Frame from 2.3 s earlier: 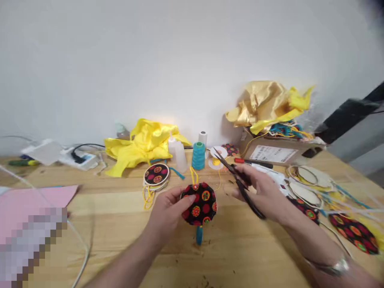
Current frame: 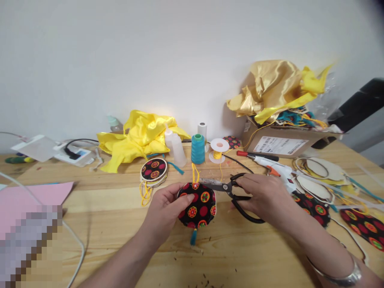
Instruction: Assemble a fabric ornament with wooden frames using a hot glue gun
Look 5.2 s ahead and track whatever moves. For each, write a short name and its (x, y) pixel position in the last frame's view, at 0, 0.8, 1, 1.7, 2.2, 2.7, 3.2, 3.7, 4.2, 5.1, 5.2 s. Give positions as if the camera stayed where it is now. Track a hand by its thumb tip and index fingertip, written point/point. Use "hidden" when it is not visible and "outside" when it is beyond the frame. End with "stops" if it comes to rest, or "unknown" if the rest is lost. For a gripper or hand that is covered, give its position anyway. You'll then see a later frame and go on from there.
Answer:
black patterned fabric ornament with teal tassel: (197, 205) (193, 196) (190, 189) (194, 190) (203, 198) (205, 234) (200, 226) (206, 229) (208, 228) (207, 236) (206, 236)
black scissors: (233, 191) (242, 181) (240, 202) (243, 229) (249, 220) (250, 205) stops
white hot glue gun: (278, 170) (278, 170) (278, 170) (278, 170) (278, 170) (278, 170) (268, 165) (261, 165) (256, 167) stops
solid scalloped wooden plate: (314, 189) (314, 189) (314, 189) (314, 189) (314, 189) hidden hidden hidden (284, 184) (315, 173) (329, 166)
left hand: (197, 195)/(198, 188) (192, 187)/(193, 179) (188, 183)/(190, 174) (186, 189)/(191, 172) (195, 196)/(200, 180) (199, 225)/(195, 205) (196, 221)/(196, 207) (202, 229)/(202, 212) (200, 233)/(204, 221) (202, 239)/(205, 223) (201, 238)/(204, 223)
right hand: (235, 195)/(239, 192) (236, 188)/(250, 192) (251, 207)/(249, 209) (264, 222)/(252, 223) (265, 226)/(256, 223) (285, 173)/(297, 174) (273, 172)/(280, 168) (267, 168)/(269, 172) (299, 191)/(298, 196) (343, 180)/(331, 175) (362, 168)/(341, 168)

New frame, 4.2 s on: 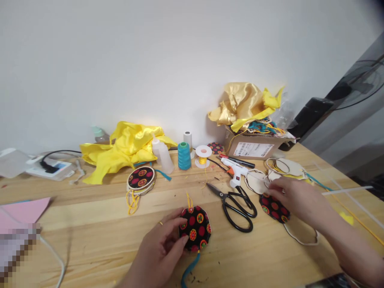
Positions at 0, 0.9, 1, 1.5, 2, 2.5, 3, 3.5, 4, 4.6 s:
black patterned fabric ornament with teal tassel: (194, 229) (193, 236) (193, 236) (192, 237) (193, 237) (193, 236) (193, 236) (194, 238) (190, 213) (189, 213)
thin scalloped wooden frame: (301, 227) (301, 227) (301, 227) (302, 229) (250, 230) (188, 231) (193, 229) (194, 213) (207, 220) (211, 221)
solid scalloped wooden plate: (258, 182) (278, 172) (287, 165) (280, 175) stops
left hand: (186, 234)/(190, 222) (188, 238)/(191, 224) (187, 238)/(190, 224) (184, 235)/(186, 220) (176, 225)/(178, 209) (181, 221)/(183, 218) (190, 246)/(185, 211) (187, 258)/(178, 208) (186, 227)/(180, 190) (184, 229)/(181, 185)
right hand: (268, 187)/(269, 192) (295, 175)/(289, 172) (306, 165)/(296, 166) (308, 246)/(305, 258) unknown

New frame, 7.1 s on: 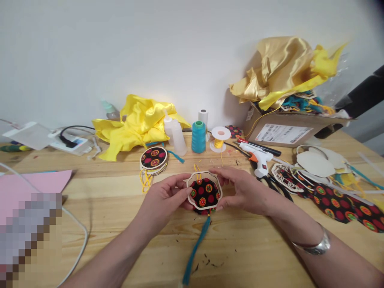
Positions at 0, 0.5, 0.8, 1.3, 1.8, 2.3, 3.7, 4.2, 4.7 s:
white hot glue gun: (258, 156) (258, 156) (258, 156) (258, 156) (258, 156) (258, 156) (258, 156) (260, 152) (266, 148)
thin scalloped wooden frame: (204, 190) (204, 191) (205, 192) (205, 195) (204, 196) (204, 196) (192, 173) (190, 169) (189, 170)
left hand: (194, 187)/(194, 176) (196, 188)/(196, 175) (200, 198)/(196, 177) (203, 216)/(196, 179) (203, 213)/(197, 182) (203, 212)/(197, 183) (193, 188)/(183, 168) (189, 184)/(180, 165) (189, 185)/(181, 165)
right hand: (214, 210)/(204, 178) (214, 209)/(205, 172) (215, 208)/(207, 175) (212, 210)/(204, 182) (213, 211)/(204, 185) (213, 211)/(203, 184) (269, 181)/(275, 181) (254, 153)/(271, 171) (269, 157)/(274, 171)

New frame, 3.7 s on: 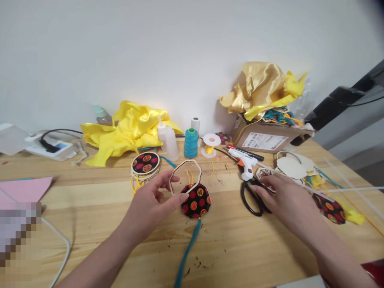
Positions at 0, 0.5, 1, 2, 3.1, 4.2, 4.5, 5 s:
white hot glue gun: (245, 162) (246, 158) (251, 154) (219, 174) (223, 178) (220, 180) (219, 181) (221, 177)
thin scalloped wooden frame: (185, 178) (183, 174) (183, 175) (166, 162) (177, 171) stops
left hand: (187, 192)/(177, 174) (183, 189)/(174, 170) (183, 189)/(175, 170) (170, 171)/(163, 165) (178, 177)/(172, 175) (178, 178)/(171, 173) (181, 179)/(173, 174) (181, 180)/(173, 175)
right hand: (255, 184)/(260, 184) (242, 159)/(256, 176) (254, 162)/(259, 175) (217, 188)/(217, 184) (217, 186)/(234, 191) (212, 187)/(229, 194) (212, 188)/(226, 196) (214, 185)/(223, 193)

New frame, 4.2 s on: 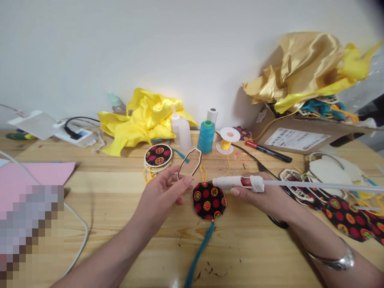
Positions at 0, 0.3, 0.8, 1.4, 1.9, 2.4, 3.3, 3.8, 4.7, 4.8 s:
white hot glue gun: (240, 183) (240, 184) (242, 180) (233, 191) (232, 192) (233, 191) (260, 183) (258, 186) (260, 196) (260, 196)
thin scalloped wooden frame: (190, 166) (191, 168) (191, 168) (192, 168) (192, 168) (192, 169) (197, 171) stops
left hand: (191, 175)/(183, 168) (193, 177)/(185, 169) (194, 178)/(185, 170) (195, 178)/(185, 169) (195, 178)/(186, 169) (195, 178)/(187, 170) (199, 183)/(191, 172) stops
right hand: (229, 189)/(248, 198) (229, 190)/(245, 200) (231, 187)/(241, 196) (220, 199)/(239, 205) (219, 201)/(238, 206) (220, 200)/(238, 205) (250, 196)/(264, 199) (250, 200)/(268, 202) (254, 214)/(265, 213) (254, 214)/(265, 214)

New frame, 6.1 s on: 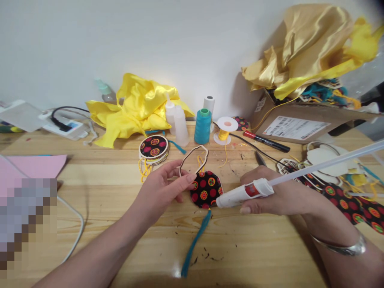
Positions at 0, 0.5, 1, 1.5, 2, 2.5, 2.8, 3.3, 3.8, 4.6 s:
white hot glue gun: (247, 193) (254, 189) (240, 197) (243, 195) (252, 192) (269, 168) (241, 187) (229, 193) stops
thin scalloped wooden frame: (193, 162) (193, 163) (191, 160) (193, 162) (193, 162) (188, 157) (180, 151) (183, 153) stops
left hand: (197, 172)/(188, 162) (195, 173)/(188, 162) (193, 171)/(186, 161) (196, 172)/(189, 163) (195, 173)/(188, 162) (189, 167)/(181, 159) (182, 161)/(174, 153) (186, 163)/(179, 156) stops
right hand: (243, 214)/(247, 210) (249, 209)/(262, 205) (232, 217)/(250, 208) (235, 215)/(253, 208) (245, 211)/(263, 207) (253, 182)/(272, 187) (227, 203)/(249, 201) (217, 210)/(237, 206) (216, 212)/(236, 208) (217, 212)/(234, 210)

